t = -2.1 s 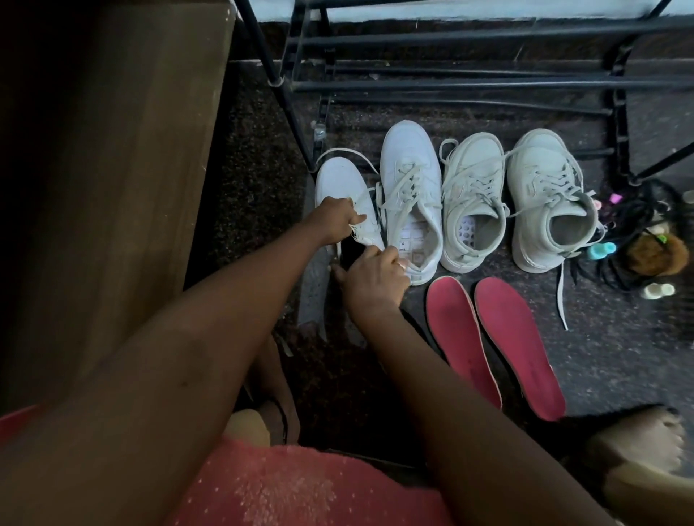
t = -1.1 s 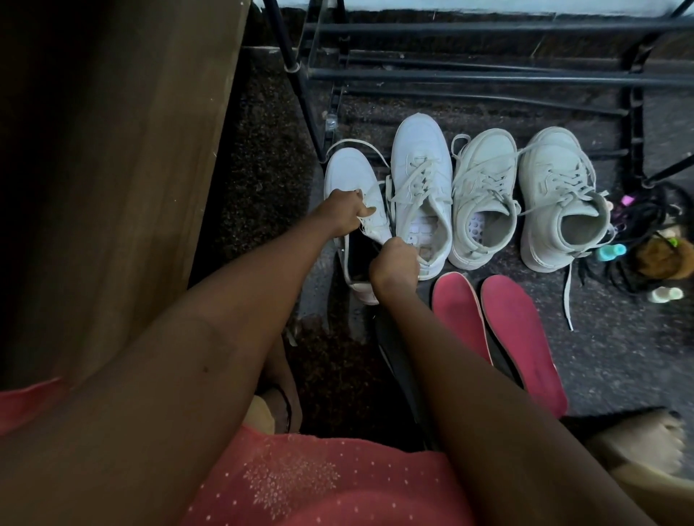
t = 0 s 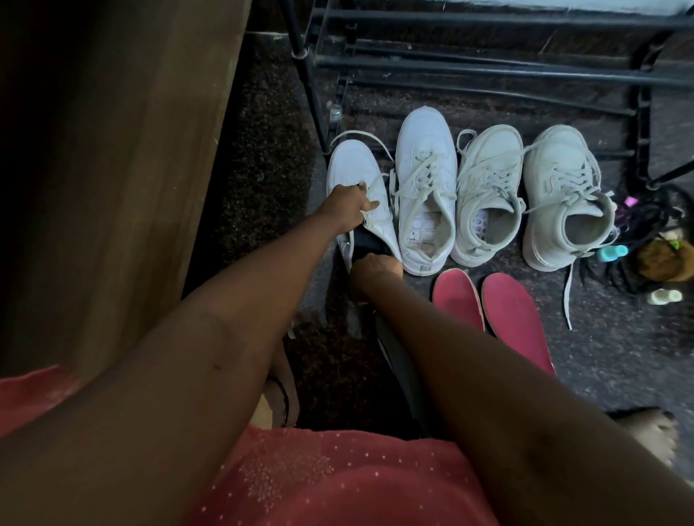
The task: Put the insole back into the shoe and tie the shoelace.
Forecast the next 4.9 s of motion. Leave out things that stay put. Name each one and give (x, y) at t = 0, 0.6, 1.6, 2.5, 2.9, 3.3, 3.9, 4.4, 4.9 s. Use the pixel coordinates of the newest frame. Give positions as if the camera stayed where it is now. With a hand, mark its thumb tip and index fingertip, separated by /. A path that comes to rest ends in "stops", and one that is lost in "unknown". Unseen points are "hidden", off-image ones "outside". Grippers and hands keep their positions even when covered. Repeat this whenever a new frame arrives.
black insole: (369, 244) (367, 240) (375, 248) (355, 252) stops
black insole: (402, 363) (402, 363) (402, 363) (424, 367) (427, 362) (447, 361) hidden outside outside
left hand: (349, 206)/(373, 194) (348, 206)/(373, 193) (350, 225)/(358, 187) (339, 248)/(309, 229) (403, 330)/(369, 338) (398, 329)/(377, 327) (422, 216)/(411, 218) (410, 227)/(406, 227) (415, 215)/(416, 210)
right hand: (361, 282)/(362, 272) (371, 280)/(367, 274) (368, 284)/(369, 279) (391, 407)/(443, 362) (428, 373)/(441, 359) (436, 358)/(446, 344) (545, 310)/(570, 284) (538, 266)/(541, 246) (525, 270)/(533, 249)

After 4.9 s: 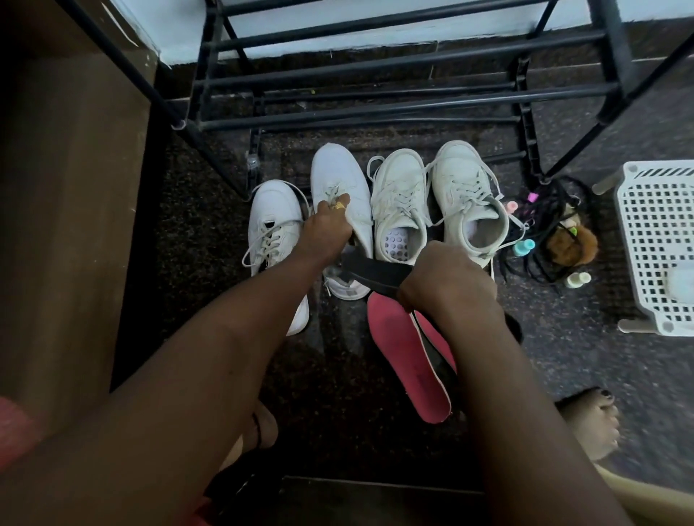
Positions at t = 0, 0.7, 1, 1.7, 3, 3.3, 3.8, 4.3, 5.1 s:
white sneaker: (343, 215) (340, 219) (339, 215) (339, 224) (337, 221) (339, 221) (338, 222) (338, 230) (340, 224)
black insole: (396, 280) (336, 265) (338, 251) (345, 278) (341, 262) (343, 259) (344, 254) (351, 270) (351, 270)
pink insole: (408, 355) (408, 355) (408, 355) (408, 355) (408, 355) (408, 355) (408, 355) (408, 355) (402, 337)
left hand: (333, 245)/(336, 239) (328, 235)/(315, 233) (325, 234)/(321, 234) (332, 233)/(331, 218) (330, 234)/(331, 225) (328, 233)/(329, 227) (329, 233)/(329, 226) (335, 251)/(337, 235) (387, 343)/(375, 333)
right hand: (412, 286)/(422, 264) (334, 295)/(329, 290) (343, 271)/(341, 267) (371, 302)/(390, 282) (346, 301)/(345, 302) (340, 282)/(338, 284) (339, 287)/(341, 280) (365, 314)/(370, 287) (400, 383)/(422, 362)

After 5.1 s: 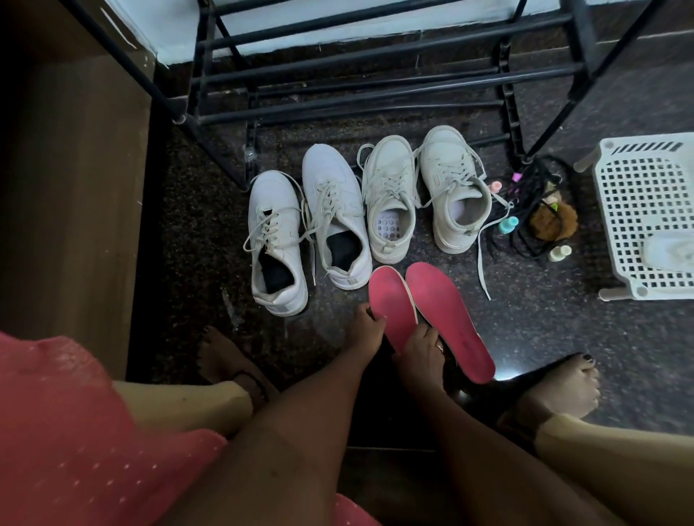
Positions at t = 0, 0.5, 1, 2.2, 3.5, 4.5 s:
pink insole: (396, 311) (404, 325) (419, 270) (397, 214) (384, 227) hidden
left hand: (383, 319)/(372, 311) (399, 326)/(403, 323) (350, 215)/(358, 219) (388, 218)/(402, 201) (385, 212)/(402, 195) (388, 213)/(401, 196)
right hand: (396, 355)/(416, 335) (395, 345)/(425, 332) (422, 276)/(444, 279) (393, 235)/(388, 237) (394, 220)/(400, 230) (380, 238)/(383, 231)

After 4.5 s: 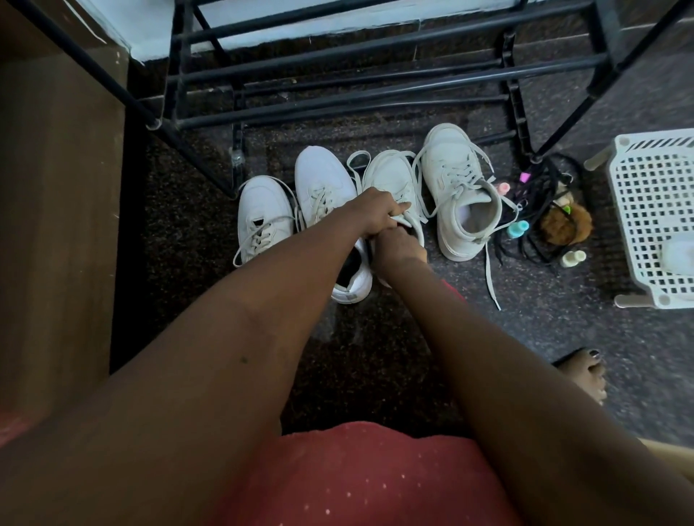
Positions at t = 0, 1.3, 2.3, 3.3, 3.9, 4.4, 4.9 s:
cream high-top sneaker: (460, 192) (460, 192) (460, 192) (460, 192) (461, 190) (457, 206) (452, 205)
pink insole: hidden (395, 239) (407, 250) stops
pink insole: (452, 291) (452, 291) (450, 318) (470, 246) (523, 223) (488, 215) (478, 224)
left hand: (390, 221)/(403, 201) (385, 219)/(407, 202) (412, 319)/(408, 313) (464, 199)/(474, 222) (468, 204)/(475, 169) (473, 204)/(467, 203) (474, 202)/(478, 198)
right hand: (382, 248)/(384, 240) (387, 264)/(384, 256) (450, 362)/(475, 339) (475, 279)/(481, 271) (539, 233)/(551, 232) (503, 218)/(509, 207) (474, 218)/(469, 216)

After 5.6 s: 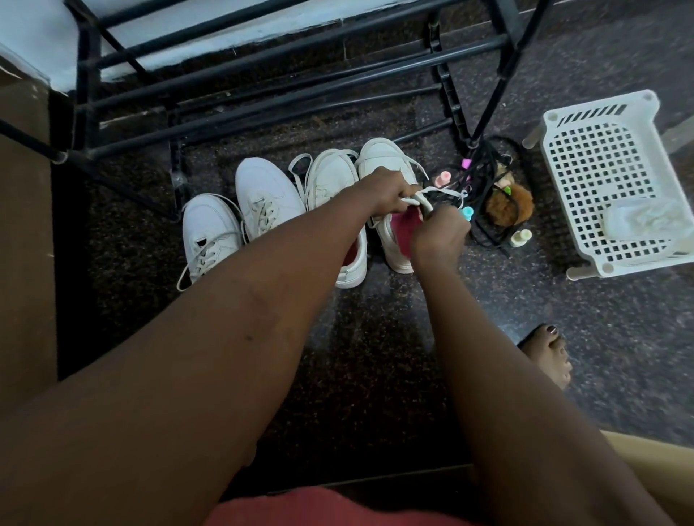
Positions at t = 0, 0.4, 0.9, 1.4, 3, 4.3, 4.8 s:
cream high-top sneaker: (395, 204) (393, 203) (395, 202) (394, 202) (398, 302) (397, 308) (397, 308)
pink insole: (407, 229) (406, 225) (404, 221) (405, 223) (397, 356) stops
cream shoelace: (434, 193) (434, 193) (434, 193) (434, 193) (404, 312) (405, 315) (407, 317)
left hand: (404, 204)/(404, 199) (407, 205)/(414, 189) (407, 202)/(415, 191) (403, 203)/(414, 191) (365, 320)/(364, 319) (377, 316)/(378, 321) (387, 316)/(384, 318)
right hand: (423, 212)/(428, 222) (421, 219)/(430, 217) (417, 252)/(413, 251) (396, 250)/(406, 254) (433, 307)/(433, 313) (431, 320)/(432, 320) (434, 304)/(433, 312)

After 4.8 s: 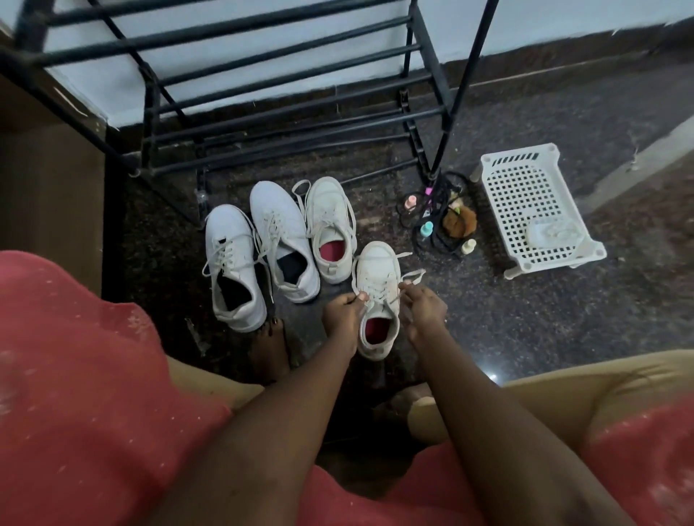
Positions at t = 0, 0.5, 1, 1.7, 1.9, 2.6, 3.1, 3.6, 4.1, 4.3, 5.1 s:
cream shoelace: (382, 293) (399, 247) (386, 222) (386, 234) (395, 223) (387, 237) (373, 297) (374, 297) stops
left hand: (367, 296)/(366, 299) (388, 238)/(387, 239) (392, 215)/(391, 228) (369, 180)/(379, 201) (371, 193)/(383, 198) (324, 213)/(324, 215) (232, 257)/(248, 251) (362, 308)/(364, 295) (349, 302)/(352, 303) (338, 307)/(346, 305) (357, 288)/(367, 296)
right hand: (402, 285)/(401, 290) (407, 210)/(407, 228) (385, 217)/(378, 209) (400, 226)/(396, 240) (399, 222)/(392, 224) (440, 226)/(442, 227) (490, 270)/(484, 267) (392, 299)/(384, 291) (403, 295)/(395, 293) (408, 298)/(400, 298) (392, 306)/(386, 310)

